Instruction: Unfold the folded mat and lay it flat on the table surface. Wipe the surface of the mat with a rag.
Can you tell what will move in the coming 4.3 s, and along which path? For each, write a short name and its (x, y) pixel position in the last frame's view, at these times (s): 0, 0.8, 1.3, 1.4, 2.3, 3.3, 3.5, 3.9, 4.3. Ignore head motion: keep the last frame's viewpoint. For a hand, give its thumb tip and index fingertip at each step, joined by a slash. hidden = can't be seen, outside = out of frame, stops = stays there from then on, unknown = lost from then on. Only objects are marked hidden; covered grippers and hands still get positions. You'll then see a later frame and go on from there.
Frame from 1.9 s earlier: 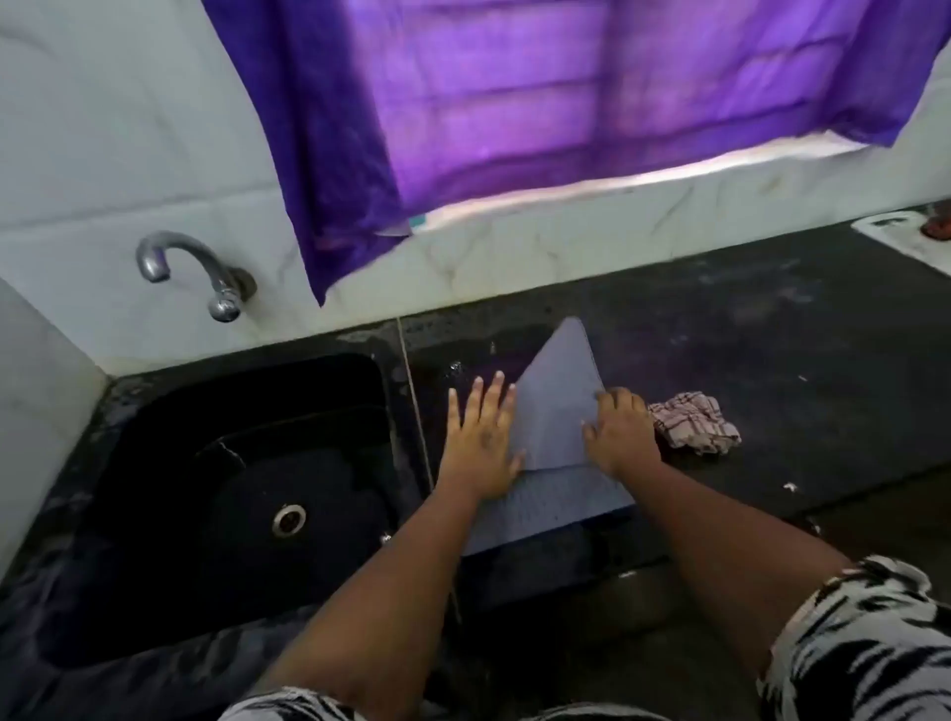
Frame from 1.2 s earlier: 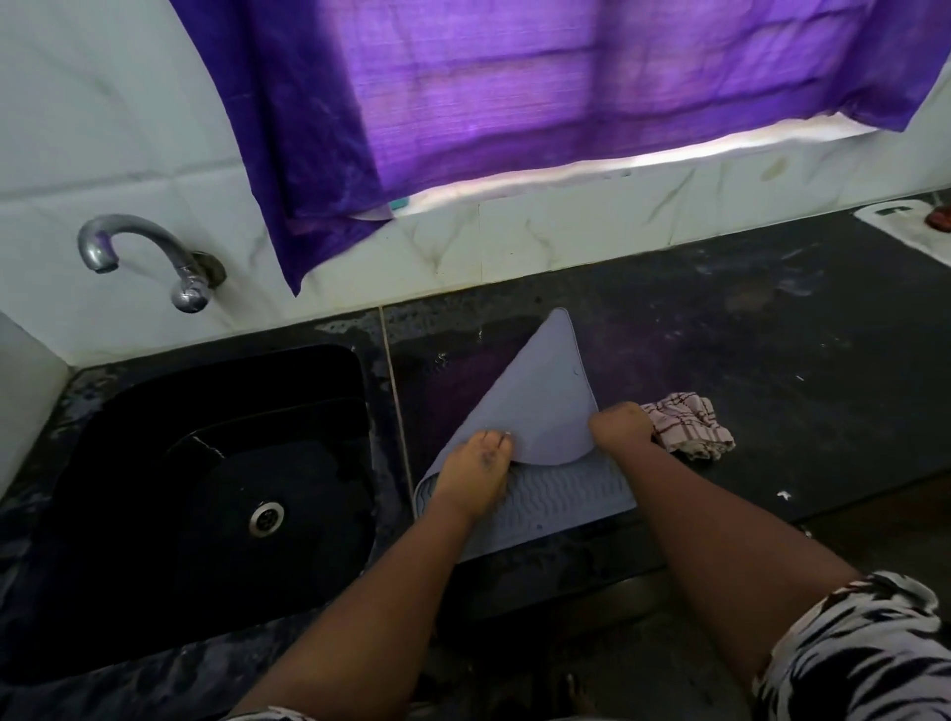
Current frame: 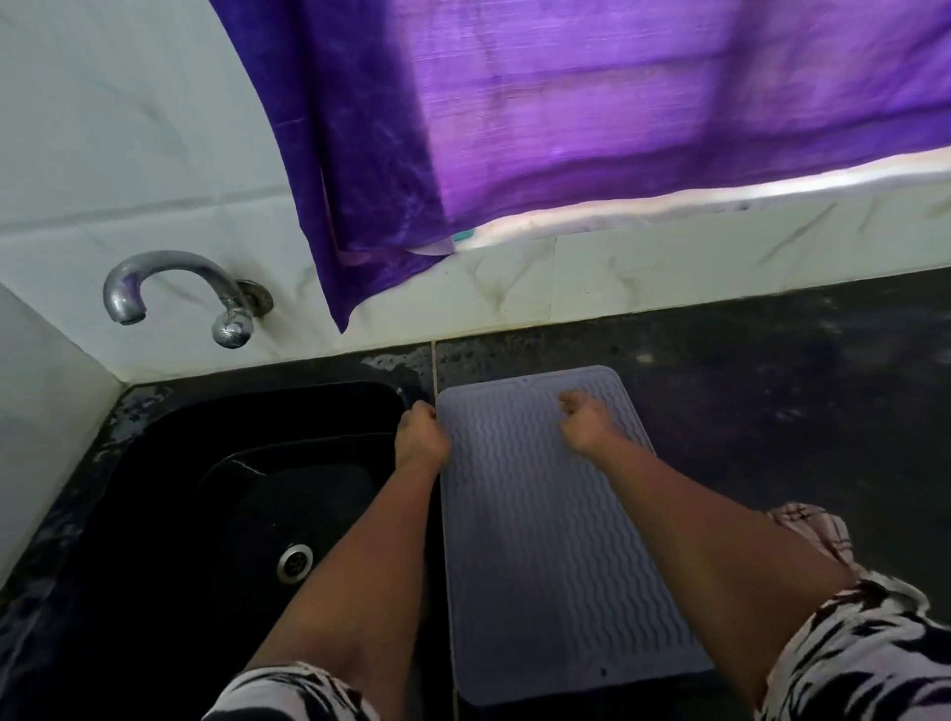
checkered rag: (814, 529) (779, 526) (659, 490) (609, 492) (464, 419) (469, 414) (476, 455) (459, 419) (465, 432)
left hand: (440, 427)/(434, 419) (639, 542)/(599, 479) (537, 560)/(485, 505) (497, 553)/(446, 501) (415, 425)/(433, 397) (410, 415)/(437, 392) (415, 409)/(437, 393) (412, 421)/(436, 392) (417, 421)/(435, 391)
right hand: (567, 417)/(563, 397) (769, 578)/(787, 520) (691, 501)/(683, 486) (637, 491)/(609, 497) (446, 422)/(445, 401) (460, 410)/(463, 405) (451, 441)/(470, 442) (448, 422)/(456, 411) (449, 429)/(454, 426)

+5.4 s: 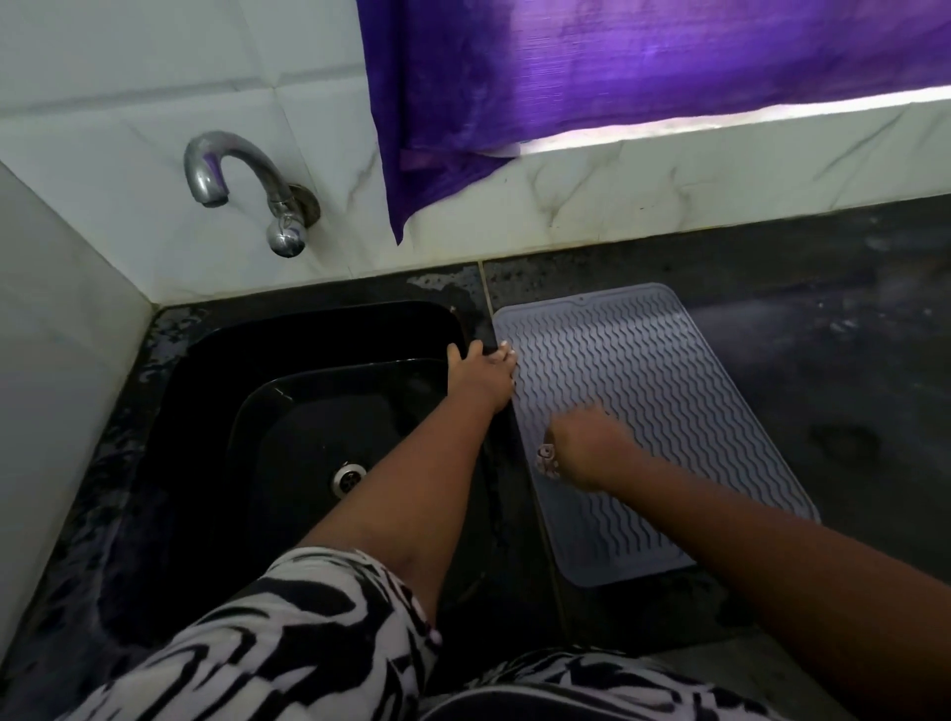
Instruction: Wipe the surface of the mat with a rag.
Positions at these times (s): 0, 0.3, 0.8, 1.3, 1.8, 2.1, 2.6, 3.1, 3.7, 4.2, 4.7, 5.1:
checkered rag: (551, 459) (541, 424) (594, 555) (586, 573) (573, 545) (599, 458) (551, 311) (540, 349) (533, 344) (525, 339) (546, 351) (565, 421)
left hand: (506, 373)/(509, 345) (529, 404)/(531, 381) (546, 445)/(537, 425) (546, 480)/(542, 449) (540, 478)/(542, 448) (541, 438)/(538, 431) (506, 358)/(503, 339) (511, 346)/(505, 315) (512, 349)/(500, 308) (513, 357)/(506, 329) (523, 361)/(517, 336) (522, 380)/(518, 352)
right hand: (550, 461)/(556, 450) (544, 428)/(547, 418) (601, 559)/(594, 530) (602, 577)/(598, 557) (589, 551)/(582, 524) (597, 468)/(595, 440) (559, 317)/(550, 298) (542, 361)/(543, 339) (537, 350)/(540, 334) (538, 350)/(534, 337) (543, 345)/(549, 332) (573, 430)/(564, 403)

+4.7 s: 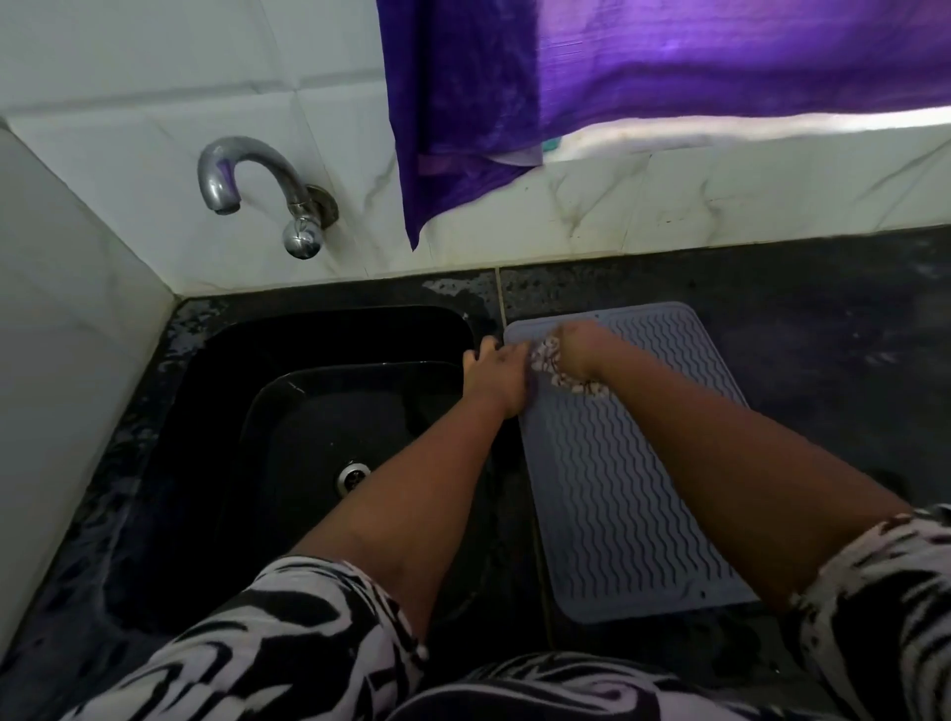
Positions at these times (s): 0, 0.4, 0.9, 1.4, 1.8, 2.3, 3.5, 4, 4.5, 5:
checkered rag: (556, 367) (570, 441) (559, 427) (568, 467) (604, 573) (604, 601) (593, 369) (555, 344) (562, 334) (567, 387)
left hand: (531, 376)/(528, 349) (530, 395)/(528, 365) (539, 419)/(533, 390) (545, 455)/(549, 430) (544, 471)/(541, 446) (559, 529)/(556, 483) (534, 389)/(531, 366) (534, 356)/(534, 330) (533, 353)/(532, 326) (535, 362)/(527, 333)
right hand: (553, 362)/(560, 348) (577, 452)/(570, 422) (565, 443)/(560, 414) (576, 470)/(574, 453) (618, 576)/(598, 528) (625, 623)/(611, 581) (580, 371)/(584, 355) (568, 353)/(559, 338) (568, 338)/(561, 325) (573, 393)/(569, 373)

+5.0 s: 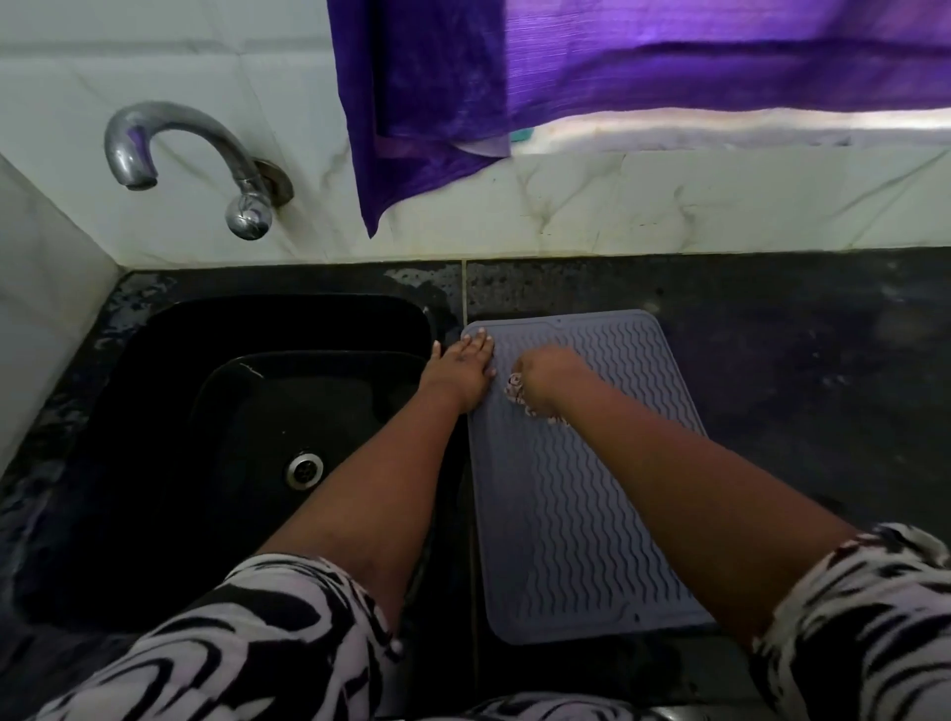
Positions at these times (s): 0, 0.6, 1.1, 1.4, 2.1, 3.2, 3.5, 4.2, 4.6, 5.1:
checkered rag: (520, 392) (527, 412) (535, 418) (539, 475) (549, 543) (592, 584) (593, 611) (571, 359) (548, 341) (562, 357)
left hand: (491, 364)/(486, 333) (505, 404)/(502, 366) (513, 428)/(513, 387) (504, 445)/(505, 401) (513, 507)/(518, 481) (527, 547)/(522, 497) (541, 565)/(526, 509) (506, 386)/(510, 352) (525, 365)/(526, 316) (539, 360)/(534, 339)
right hand: (524, 400)/(524, 379) (528, 418)/(529, 401) (540, 441)/(540, 399) (549, 497)/(540, 452) (571, 564)/(552, 520) (599, 577)/(590, 535) (601, 610)/(586, 559) (560, 361)/(573, 357) (559, 354)/(552, 329) (560, 357)/(567, 340)

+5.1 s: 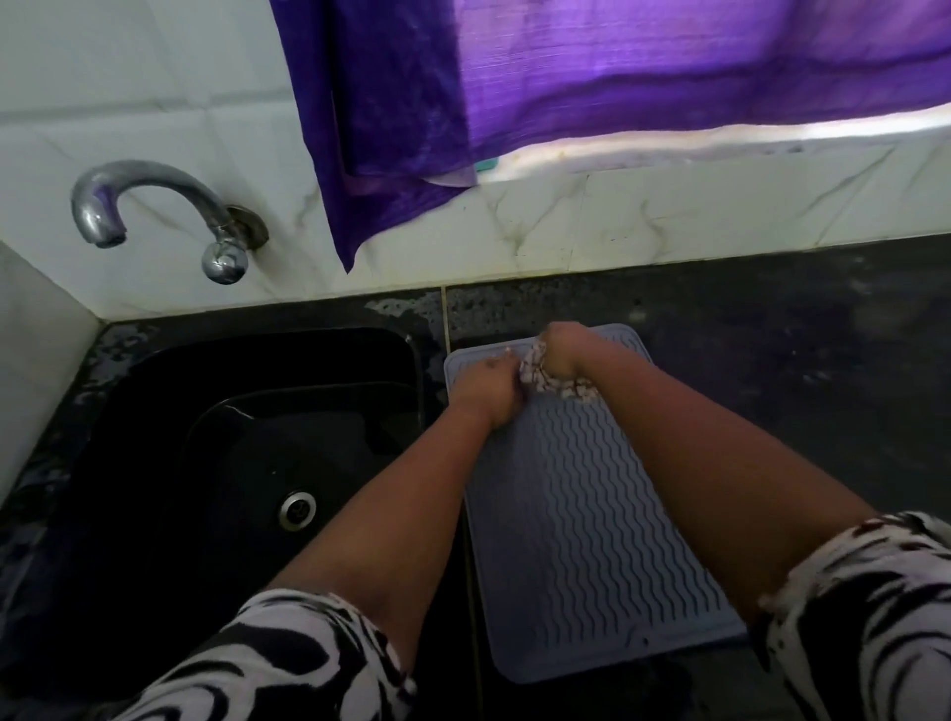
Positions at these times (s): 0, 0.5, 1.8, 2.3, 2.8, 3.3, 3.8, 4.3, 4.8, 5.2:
checkered rag: (545, 375) (562, 451) (589, 533) (598, 559) (663, 631) (638, 457) (565, 348) (574, 392) (567, 390) (610, 470)
left hand: (523, 380)/(517, 359) (518, 404)/(509, 378) (547, 485)/(530, 439) (567, 545)/(541, 486) (570, 544)/(542, 487) (564, 450)/(538, 401) (533, 374)/(526, 339) (540, 372)/(535, 343) (552, 399)/(538, 364) (554, 403)/(537, 365)
right hand: (542, 375)/(549, 358) (562, 445)/(561, 419) (595, 544)/(584, 496) (609, 576)/(597, 540) (668, 620)/(647, 569) (632, 450)/(641, 430) (568, 363)/(562, 335) (579, 395)/(576, 374) (573, 390)/(571, 380) (609, 463)/(601, 442)

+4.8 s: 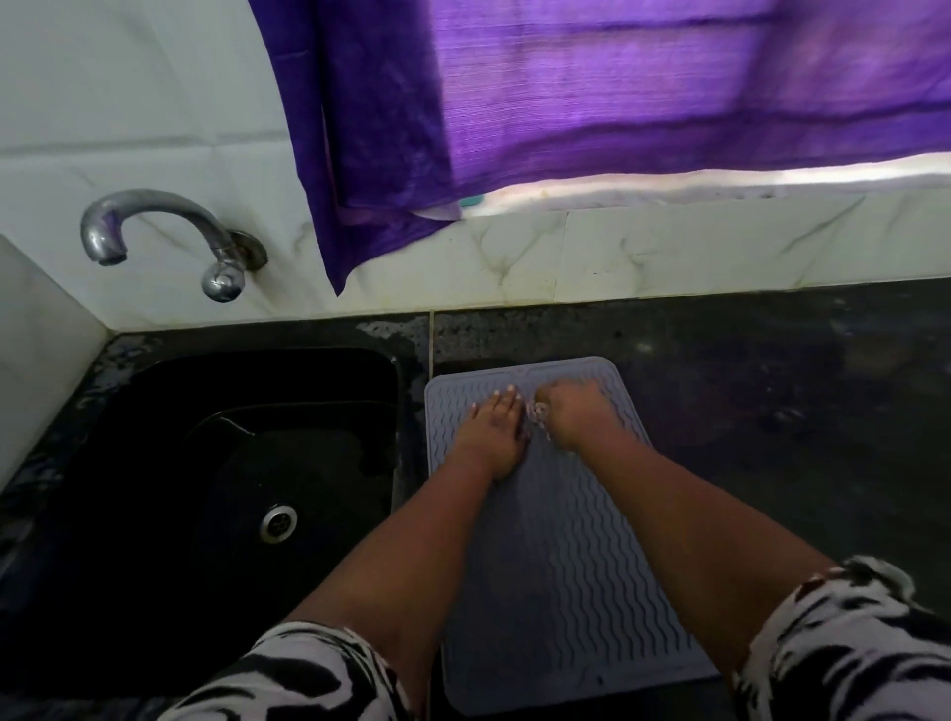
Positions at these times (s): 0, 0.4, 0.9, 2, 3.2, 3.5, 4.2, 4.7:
checkered rag: (541, 416) (577, 497) (574, 492) (616, 641) (636, 459) (590, 393) (593, 432) (597, 433)
left hand: (525, 424)/(515, 390) (527, 428)/(514, 390) (540, 466)/(534, 427) (569, 553)/(561, 500) (560, 455)/(557, 439) (557, 402)/(551, 365) (555, 393)/(547, 365) (572, 424)/(557, 390)
right hand: (545, 417)/(545, 407) (575, 489)/(571, 469) (565, 497)/(571, 477) (616, 639)/(613, 595) (623, 461)/(626, 443) (586, 391)/(582, 376) (588, 429)/(592, 416) (595, 428)/(598, 416)

